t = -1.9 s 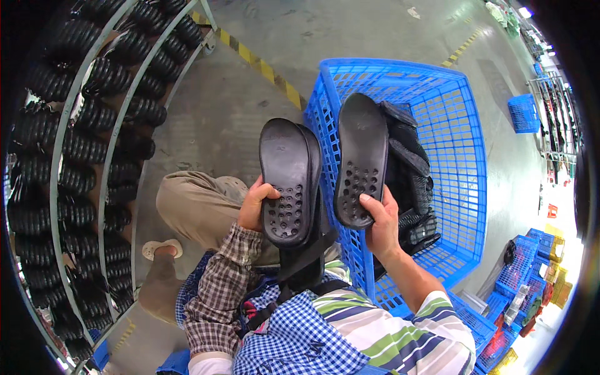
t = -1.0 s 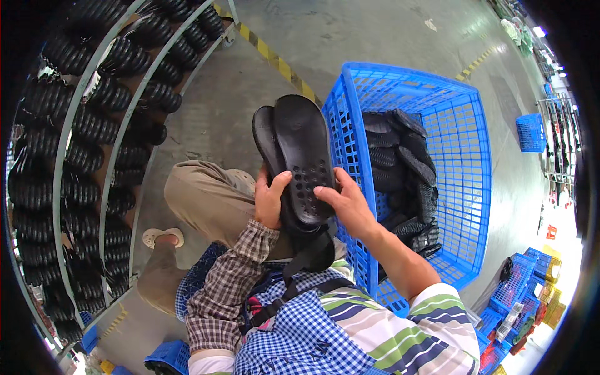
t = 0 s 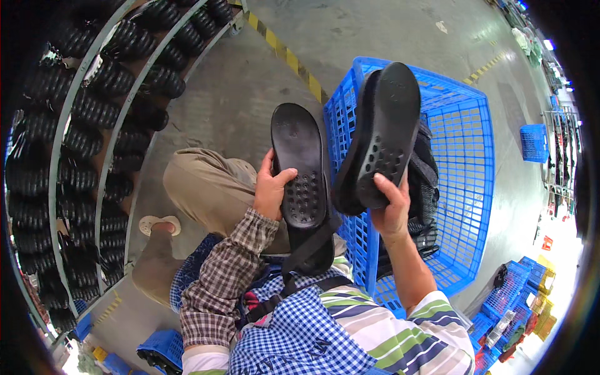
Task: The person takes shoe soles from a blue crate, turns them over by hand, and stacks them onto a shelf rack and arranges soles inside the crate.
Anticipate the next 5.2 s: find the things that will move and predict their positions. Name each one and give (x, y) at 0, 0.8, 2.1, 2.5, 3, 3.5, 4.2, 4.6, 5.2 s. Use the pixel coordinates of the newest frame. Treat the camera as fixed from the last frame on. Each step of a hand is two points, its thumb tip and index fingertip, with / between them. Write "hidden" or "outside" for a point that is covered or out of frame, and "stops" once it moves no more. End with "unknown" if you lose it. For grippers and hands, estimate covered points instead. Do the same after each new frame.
stack of black shoe soles: (382, 137) (316, 149) (365, 132) (306, 103) (246, 138) (226, 125) (225, 116) (231, 117) (232, 117)
left hand: (296, 172)/(284, 147) (293, 166)/(288, 143) (281, 174)/(274, 139) (247, 75)/(238, 49) (209, 109)/(194, 102) (226, 120)/(229, 107) (221, 115)/(228, 109) (227, 107)/(235, 105) (224, 107)/(229, 105)
right hand: (378, 178)/(387, 151) (325, 180)/(326, 156) (382, 165)/(377, 140) (342, 151)/(331, 102) (276, 170)/(269, 110) (259, 146)/(260, 94) (272, 149)/(263, 103) (263, 170)/(251, 113) (262, 160)/(258, 126)

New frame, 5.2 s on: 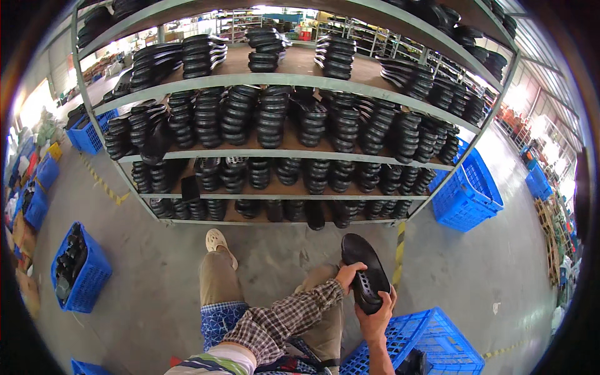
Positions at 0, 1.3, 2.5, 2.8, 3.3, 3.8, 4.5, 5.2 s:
stack of black shoe soles: (366, 273) (425, 211) (451, 155) (446, 178) (460, 154) (456, 157) (439, 126) (428, 124)
black shoe sole: hidden hidden hidden hidden (426, 209) (366, 272) (369, 283) (365, 285)
left hand: (364, 264)/(363, 265) (412, 189)/(417, 190) (438, 129)/(442, 139) (428, 156)/(428, 167) (426, 187)/(421, 182) (366, 260)/(366, 256) (368, 274)/(367, 269) (362, 274)/(362, 270)
right hand: (357, 305)/(380, 290) (414, 252)/(446, 233) (451, 181)/(474, 161) (448, 197)/(465, 189) (463, 183)/(477, 178) (457, 183)/(473, 183) (436, 132)/(452, 133) (420, 129)/(435, 124)

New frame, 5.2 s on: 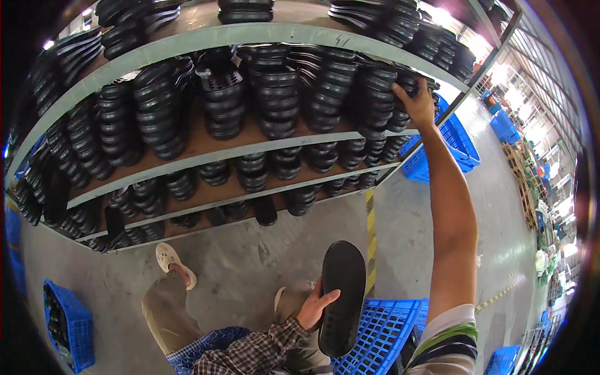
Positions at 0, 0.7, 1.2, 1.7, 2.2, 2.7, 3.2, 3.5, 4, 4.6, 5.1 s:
stack of black shoe soles: (405, 81) (430, 84) hidden hidden hidden hidden hidden hidden hidden hidden hidden
black shoe sole: (342, 298) (333, 280) (347, 272) (465, 153) (460, 104) (450, 90) (436, 84) hidden hidden hidden hidden
black shoe sole: hidden hidden (330, 298) (329, 277) (345, 277) (348, 276) (345, 270) (354, 273) (337, 264) (441, 190) (461, 110)
left hand: (336, 291)/(335, 276) (313, 268)/(335, 265) (314, 266)/(336, 263) (317, 275)/(340, 274) (335, 276)/(356, 281) (340, 274)/(359, 281) (342, 272)/(362, 278) (342, 271)/(363, 278) (324, 264)/(346, 261) (332, 265)/(350, 257) (332, 265)/(349, 258)
right hand: (393, 88)/(413, 80) (344, 334)/(363, 305) (351, 312)/(369, 299) (468, 183)/(478, 180) (461, 110)/(477, 117) (444, 88)/(456, 92) (436, 80)/(452, 86) (439, 104)/(449, 102) (342, 315)/(364, 286) (458, 239)/(477, 227) (476, 129)/(489, 130)

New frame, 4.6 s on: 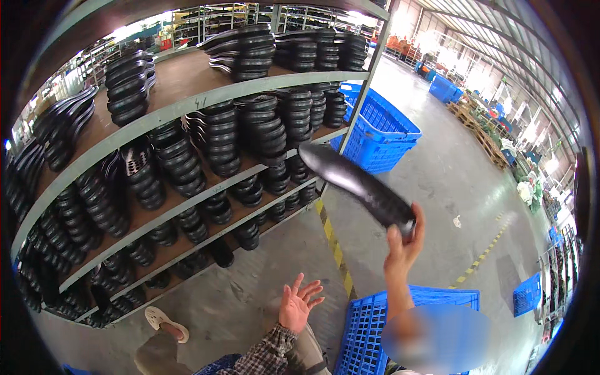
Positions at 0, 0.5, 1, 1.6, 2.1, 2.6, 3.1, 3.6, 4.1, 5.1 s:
blue plastic crate: (403, 328) (403, 328) (403, 328) (403, 328) (403, 328) (403, 328) outside (403, 371) (375, 364) (375, 364)
black shoe sole: (358, 187) (356, 103) (331, 96) (318, 89) hidden hidden hidden hidden hidden hidden
left hand: (287, 286)/(305, 274) (288, 286)/(305, 275) (290, 289)/(303, 275) (290, 291)/(302, 276) (281, 297)/(295, 282) (292, 317)/(304, 299) (316, 321)/(320, 309) (302, 322)/(305, 311) (307, 324)/(308, 313) (307, 326)/(309, 315)
right hand: (390, 228)/(413, 206) (375, 115)/(395, 108) (329, 97)/(349, 97) (300, 85)/(328, 88) (340, 157)/(346, 145) outside (379, 323)/(377, 320) (332, 346)/(328, 342) outside outside/(366, 363)

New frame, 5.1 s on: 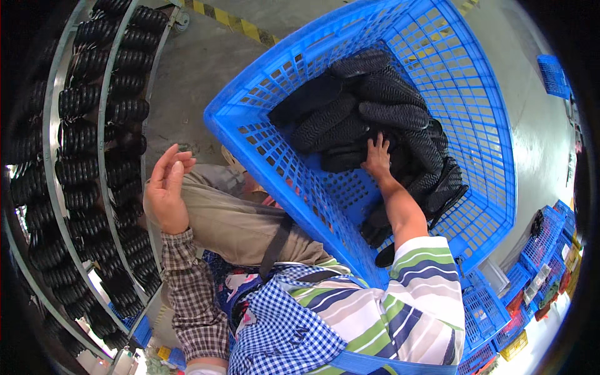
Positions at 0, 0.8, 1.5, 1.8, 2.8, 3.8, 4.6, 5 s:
stack of black shoe soles: hidden hidden hidden hidden (333, 84) (309, 104) (325, 82) (155, 202)
black shoe sole: hidden hidden hidden hidden hidden hidden (364, 122) (178, 209)
left hand: (176, 163)/(177, 145) (177, 163)/(178, 144) (178, 168)/(177, 147) (178, 168)/(177, 147) (179, 167)/(176, 146) (173, 166)/(173, 145) (177, 161)/(176, 137) (167, 229)/(188, 194)
right hand: (365, 163)/(370, 138) (335, 120)/(321, 108) (320, 101)/(327, 74) (326, 123)/(320, 92) (349, 120)/(333, 105) (315, 100)/(303, 87) (358, 148)/(359, 117) (186, 227)/(177, 200)

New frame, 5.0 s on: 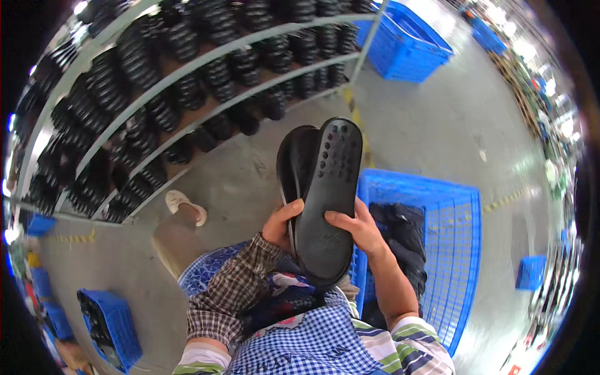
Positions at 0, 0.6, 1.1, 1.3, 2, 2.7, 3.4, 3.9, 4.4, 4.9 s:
stack of black shoe soles: (296, 178) (218, 180) (246, 199) (222, 195) (208, 197) (210, 198) (208, 202) (207, 205) (208, 200) (213, 199)
black shoe sole: (330, 201) (259, 182) (287, 175) (268, 165) (256, 181) (250, 182) (247, 187) (242, 194) (248, 196) (251, 196)
left hand: (296, 203)/(319, 199) (226, 199)/(247, 186) (230, 205)/(244, 196) (211, 198)/(223, 187) (207, 207)/(202, 190) (203, 198)/(212, 193) (196, 197)/(205, 188) (195, 199)/(205, 187) (204, 197)/(216, 187) (208, 198)/(220, 190)
right hand: (330, 215)/(327, 195) (277, 157)/(268, 148) (320, 150)/(318, 130) (311, 200)/(312, 176) (293, 218)/(299, 192) (296, 213)/(298, 193) (288, 215)/(282, 194) (282, 220)/(280, 197) (276, 230)/(280, 202) (274, 231)/(279, 204)

